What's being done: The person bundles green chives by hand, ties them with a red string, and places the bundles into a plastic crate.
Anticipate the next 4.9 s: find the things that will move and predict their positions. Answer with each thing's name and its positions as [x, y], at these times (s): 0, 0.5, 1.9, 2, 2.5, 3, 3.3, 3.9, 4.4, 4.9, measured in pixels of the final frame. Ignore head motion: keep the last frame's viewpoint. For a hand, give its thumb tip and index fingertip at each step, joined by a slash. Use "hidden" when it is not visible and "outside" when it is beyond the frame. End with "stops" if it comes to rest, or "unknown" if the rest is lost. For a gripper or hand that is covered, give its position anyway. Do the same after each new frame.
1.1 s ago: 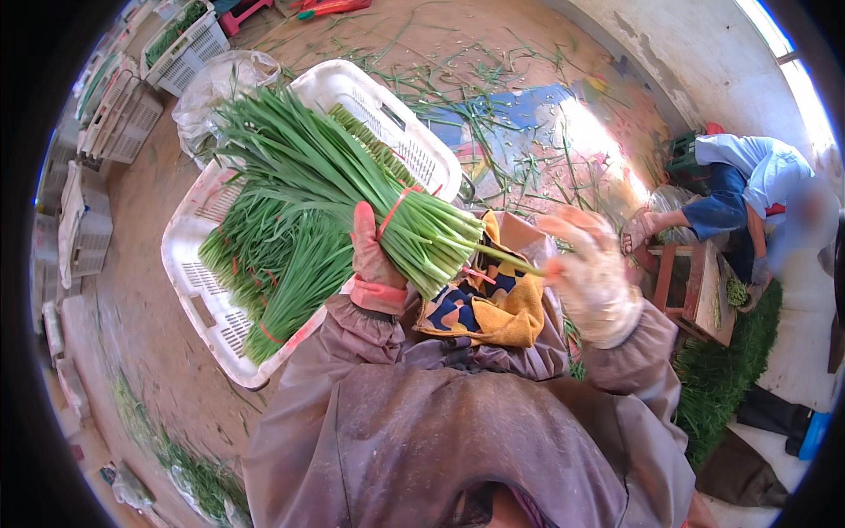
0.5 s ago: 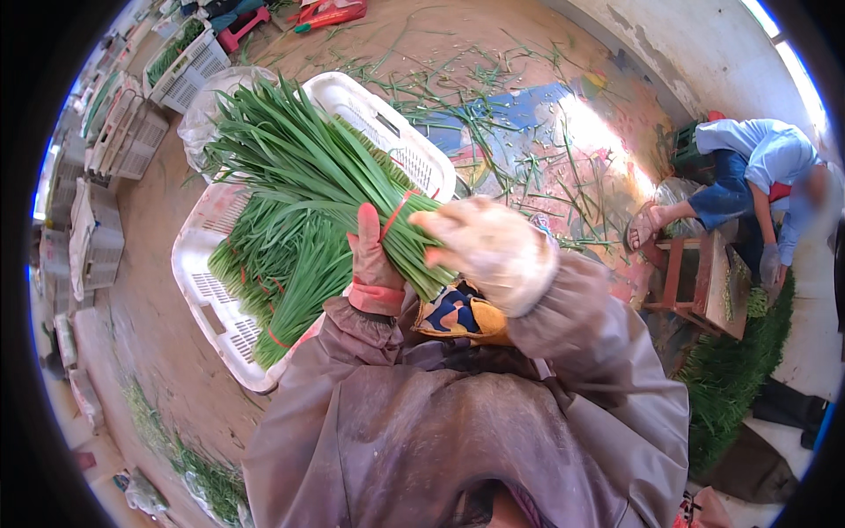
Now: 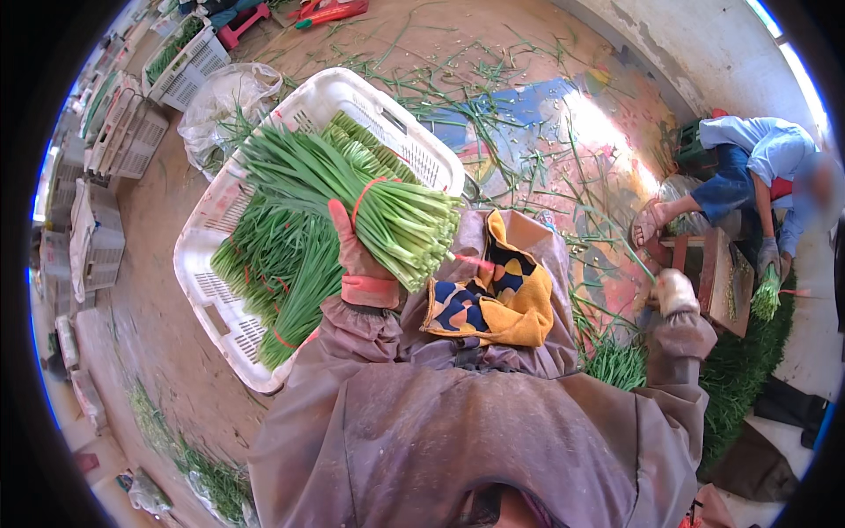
chive bundle tied with long red string: [346, 198] [355, 202] [359, 201] [362, 201] [363, 190] [457, 180] [432, 202] [399, 196] [403, 216] [367, 194]
left hand: [326, 207]/[379, 181] [339, 210]/[393, 187] [341, 207]/[394, 187] [348, 203]/[398, 188] [380, 192]/[403, 180] [361, 216]/[397, 196] [388, 216]/[460, 198] [405, 203]/[452, 194] [366, 208]/[417, 186] [383, 208]/[433, 210]
right hand: [650, 283]/[652, 275] [452, 268]/[441, 253] [454, 235]/[461, 204] [463, 233]/[468, 207] [494, 234]/[515, 168] [485, 249]/[464, 210] [501, 242]/[449, 231] [449, 257]/[453, 206] [499, 260]/[512, 221] [550, 250]/[549, 227]

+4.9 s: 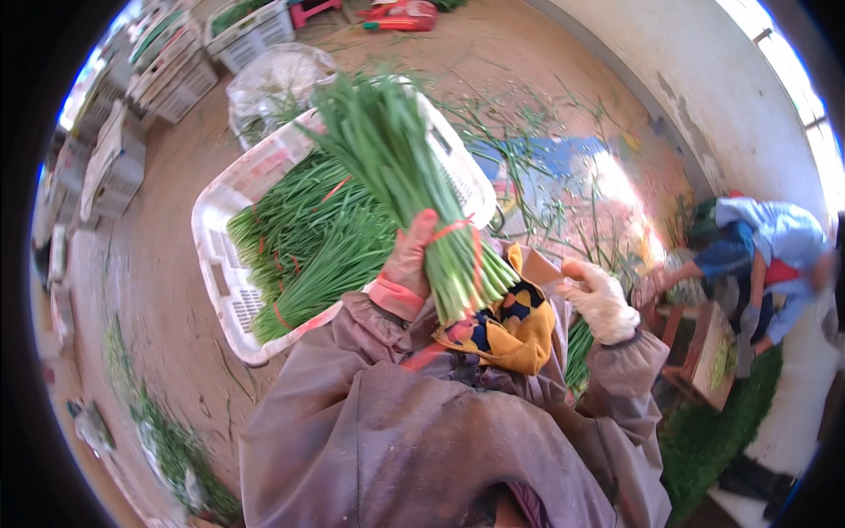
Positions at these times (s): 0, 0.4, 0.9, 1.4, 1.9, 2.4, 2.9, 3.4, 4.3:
chive bundle tied with long red string: [416, 198] [443, 201] [378, 218] [295, 257] [214, 125] [341, 144] [351, 152] [357, 135] [411, 124]
small tied chive bundle: [578, 350] [578, 350] [578, 350] [578, 350] [578, 350] [578, 350] [578, 350] [578, 350] [590, 324]
left hand: [428, 215]/[470, 227] [471, 247]/[479, 211] [388, 252]/[373, 219] [261, 265]/[272, 248] [226, 159]/[229, 135] [357, 158]/[338, 129] [350, 162]/[341, 156] [359, 150]/[349, 122] [527, 283]/[534, 258]
right hand: [562, 288]/[564, 267] [506, 241]/[449, 206] [428, 241]/[410, 183] [436, 236]/[411, 206] [494, 217]/[487, 204] [477, 220]/[472, 205] [473, 214]/[470, 197] [469, 213]/[467, 199] [592, 315]/[618, 313]

